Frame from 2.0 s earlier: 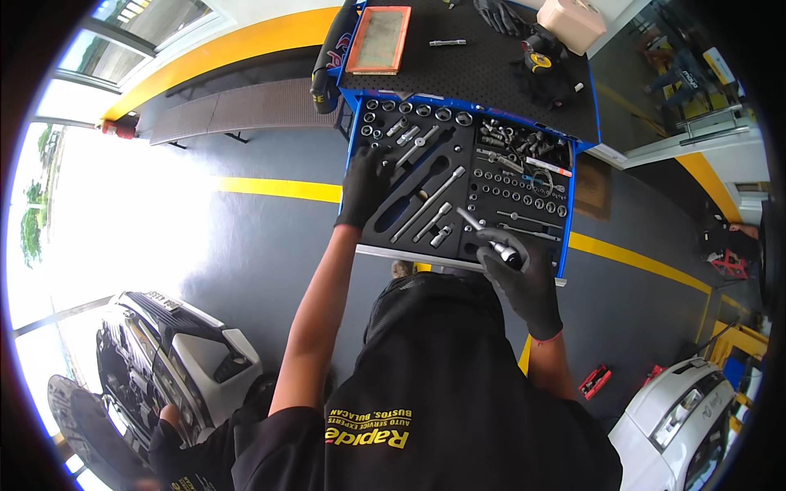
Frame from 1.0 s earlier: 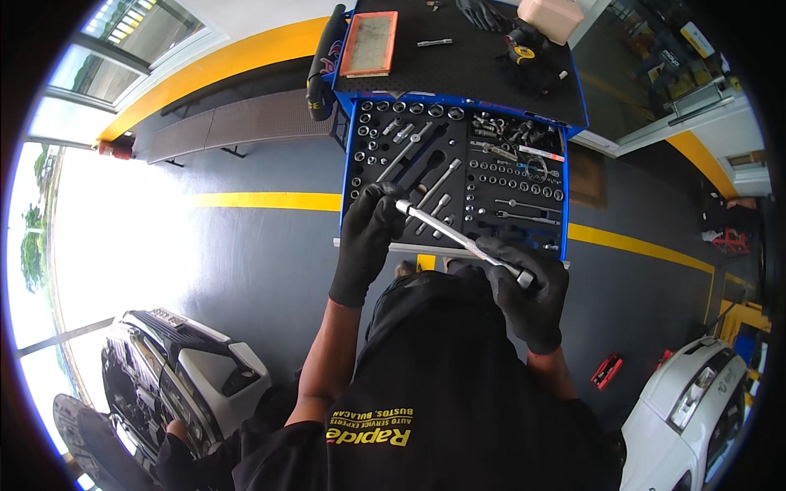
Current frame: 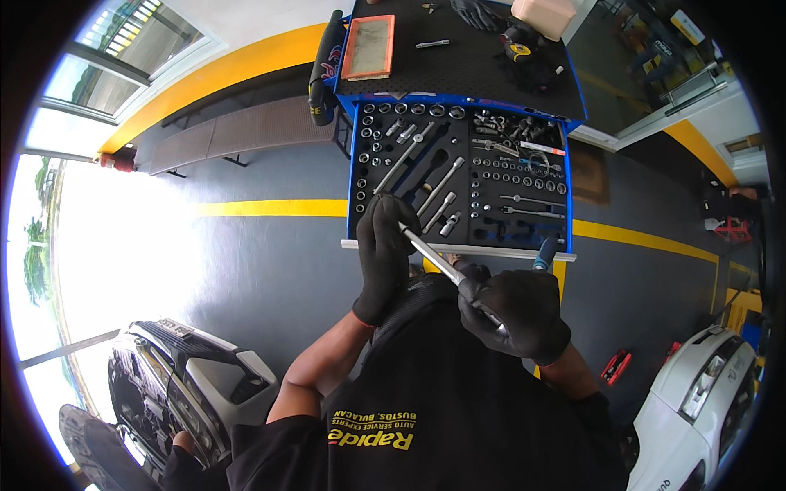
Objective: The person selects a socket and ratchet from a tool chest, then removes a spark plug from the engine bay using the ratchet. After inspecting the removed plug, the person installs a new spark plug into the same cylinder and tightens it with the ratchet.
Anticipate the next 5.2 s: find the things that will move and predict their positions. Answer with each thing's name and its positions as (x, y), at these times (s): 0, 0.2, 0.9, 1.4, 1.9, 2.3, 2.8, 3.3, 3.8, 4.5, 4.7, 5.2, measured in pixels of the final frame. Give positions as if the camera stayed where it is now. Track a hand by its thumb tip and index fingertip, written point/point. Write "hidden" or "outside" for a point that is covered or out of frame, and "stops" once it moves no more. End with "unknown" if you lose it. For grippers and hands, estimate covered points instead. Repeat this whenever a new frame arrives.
blue-handled ratchet with extension bar: (476, 298) (490, 233) (545, 237) (538, 233) (537, 234) (532, 235) (484, 164) (250, 258) (166, 292) (96, 294) (94, 311) (91, 337)
short chrome socket adapter: (402, 226) (413, 188) (437, 110) (446, 82) (446, 82) (446, 82) (446, 82) hidden hidden hidden hidden hidden
deep chrome socket: (393, 128) (393, 128) hidden hidden hidden hidden (338, 163) (218, 313) (169, 348) (100, 333) (102, 346) (98, 357)
left hand: (383, 195)/(407, 224) (430, 171)/(442, 179) (435, 71)/(433, 65) (385, 130)/(389, 119) (390, 128)/(390, 118) (394, 127)/(390, 116) (330, 171)/(339, 162) (215, 314)/(215, 296) (171, 339)/(169, 340) (102, 331)/(103, 331) (105, 350)/(104, 346) (101, 369)/(101, 365)
right hand: (464, 292)/(471, 293) (487, 243)/(483, 229) (544, 247)/(544, 236) (533, 246)/(534, 233) (530, 246)/(532, 233) (527, 248)/(530, 235) (498, 172)/(485, 163) (263, 249)/(249, 257) (162, 281)/(164, 288) (95, 289)/(96, 294) (94, 307)/(94, 315) (90, 333)/(91, 339)

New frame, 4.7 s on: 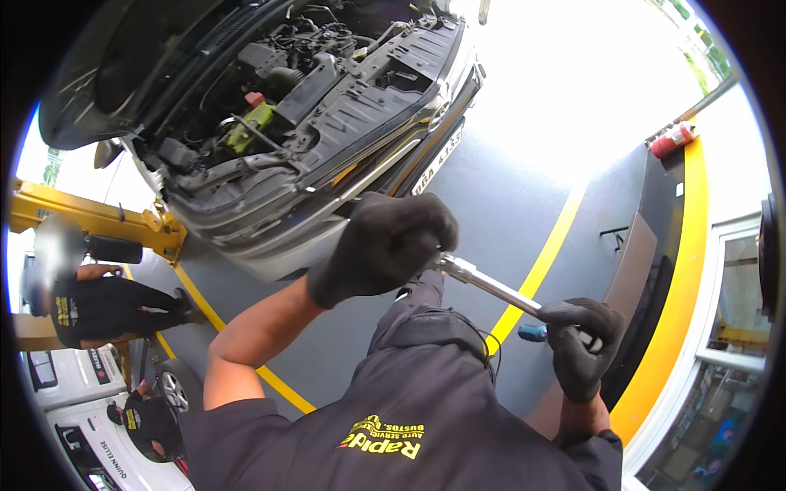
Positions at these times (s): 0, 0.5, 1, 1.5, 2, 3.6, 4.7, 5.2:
blue-handled ratchet with extension bar: (547, 314) (513, 76) outside outside outside (327, 43) (309, 32) (290, 30)
deep chrome socket: (437, 259) (443, 87) (441, 12) (385, 2) hidden hidden hidden hidden
left hand: (425, 232)/(439, 239) (409, 49)/(419, 56) (457, 26)/(444, 18) (386, 15)/(369, 14) (303, 66)/(299, 73) stops
right hand: (555, 323)/(540, 310) (527, 81)/(510, 76) outside outside (300, 1)/(301, 2) (296, 53)/(293, 56) (291, 52)/(284, 54) (287, 36)/(294, 36)

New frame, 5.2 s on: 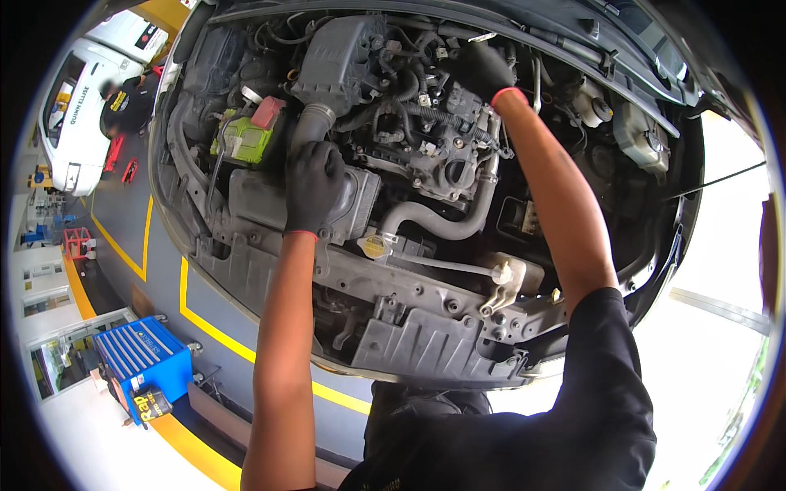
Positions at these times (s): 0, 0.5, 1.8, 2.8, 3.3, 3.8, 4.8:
blue-handled ratchet with extension bar: (457, 56) (483, 29) hidden (139, 240) (111, 259) (94, 271) (99, 286)
blue tool chest drawer with socket trays: hidden hidden (109, 357) (109, 357) (113, 358) (111, 344) (130, 331)
deep chrome socket: hidden hidden hidden (127, 369) (136, 371) (125, 343) hidden
left hand: (335, 154)/(331, 153) (333, 156)/(324, 154) (126, 419)/(131, 414) (125, 376)/(124, 372) (135, 379)/(135, 376) (128, 346)/(130, 348) (127, 364)/(127, 366)
right hand: (432, 63)/(456, 68) (470, 28)/(484, 30) (148, 386)/(147, 380) (138, 245)/(141, 244) (139, 242)/(140, 241) (94, 281)/(97, 277) (98, 296)/(100, 291)

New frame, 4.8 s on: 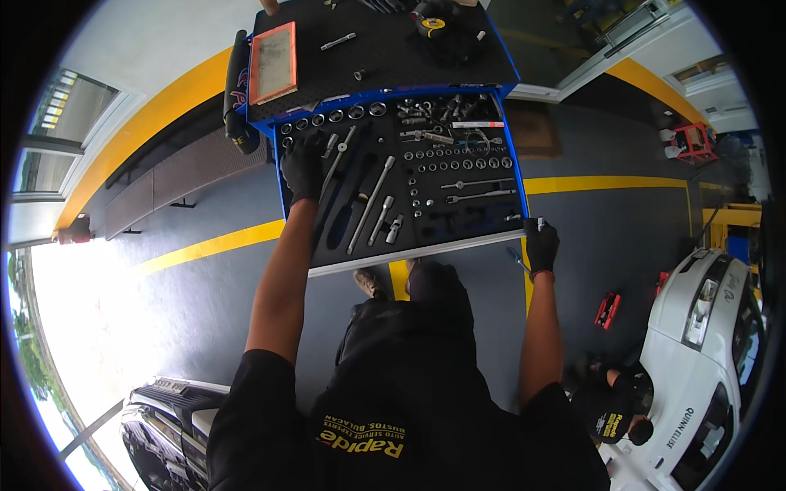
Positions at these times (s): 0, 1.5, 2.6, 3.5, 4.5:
blue-handled ratchet with extension bar: (528, 249) (534, 229) (535, 228) (534, 231) (508, 167)
blue tool chest drawer with socket trays: (399, 182) (399, 184) (397, 186) (400, 186) (391, 138)
left hand: (319, 146)/(320, 135) (296, 159)/(301, 149) (302, 153)/(301, 152) (425, 146)/(428, 128) (387, 185)/(377, 161)
right hand: (528, 218)/(531, 226) (520, 225)/(531, 235) (521, 227)/(533, 235) (520, 229)/(532, 236) (495, 168)/(502, 162)

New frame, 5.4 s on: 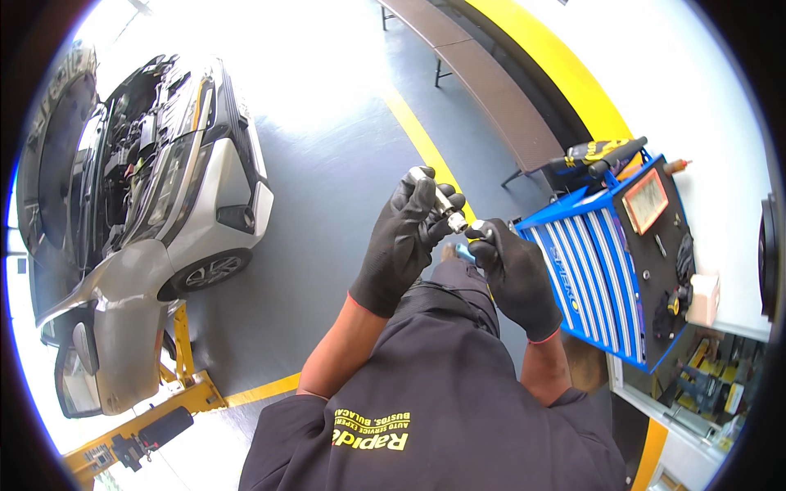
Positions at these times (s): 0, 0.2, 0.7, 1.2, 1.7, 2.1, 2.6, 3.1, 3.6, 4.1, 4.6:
blue-handled ratchet with extension bar: (473, 236) (450, 185) (448, 55) (489, 103) (545, 286) (633, 400) (593, 336) (589, 346) (550, 386) (540, 395) (542, 393)
blue tool chest drawer with socket trays: (625, 282) (625, 282) (625, 282) (625, 282) (625, 282) (625, 282) (617, 285) (618, 298) (606, 318) stops
long chrome spark plug socket: (431, 193) (394, 145) (390, 51) (426, 70) (479, 204) (526, 225) (593, 215) (603, 229) hidden hidden hidden
left hand: (417, 177)/(434, 172) (391, 136)/(392, 130) (372, 44)/(384, 35) (454, 79)/(452, 84) (484, 238)/(485, 236) (537, 251)/(515, 257) (602, 227)/(594, 216) (599, 235)/(604, 232) (591, 248)/(589, 245) (592, 248)/(596, 242) (590, 247)/(598, 243)
right hand: (472, 244)/(477, 232) (439, 190)/(454, 185) (435, 48)/(440, 61) (448, 106)/(448, 107) (539, 287)/(543, 274) (642, 389)/(637, 379) (621, 338)/(615, 329) (617, 338)/(607, 338) (577, 376)/(565, 377) (563, 384)/(552, 387) (565, 383)/(553, 385)

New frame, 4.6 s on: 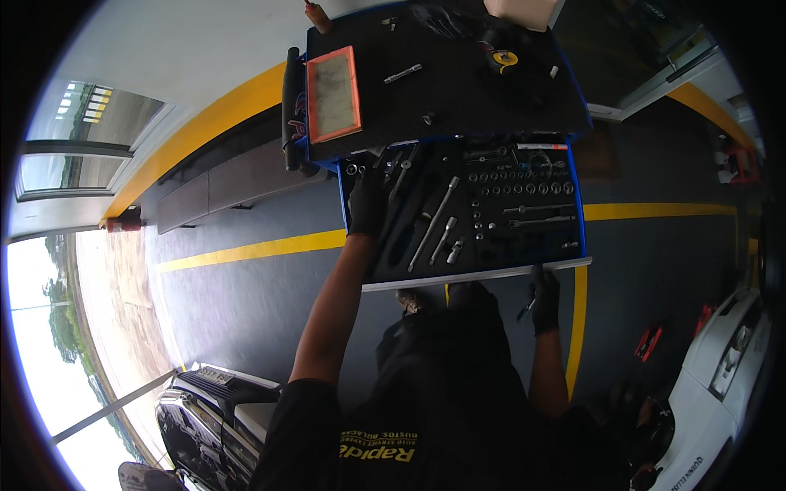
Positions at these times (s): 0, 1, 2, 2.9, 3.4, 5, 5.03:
blue-handled ratchet with extension bar: (531, 301) (249, 380) (151, 372) (155, 431) (181, 471) (218, 457) (218, 457)
blue tool chest drawer with socket trays: (462, 209) (236, 347) hidden hidden hidden hidden hidden
long chrome spark plug socket: hidden (226, 367) (158, 394) (177, 440) hidden hidden hidden
left hand: (385, 181)/(384, 166) (196, 359)/(208, 374) (157, 415)/(162, 413) (189, 458)/(186, 452) (214, 463)/(219, 462) stops
right hand: (539, 264)/(533, 279) (264, 385)/(239, 372) (151, 370)/(149, 371) (151, 426)/(152, 429) (183, 469)/(184, 471) (223, 469)/(225, 467) (224, 469)/(226, 467)

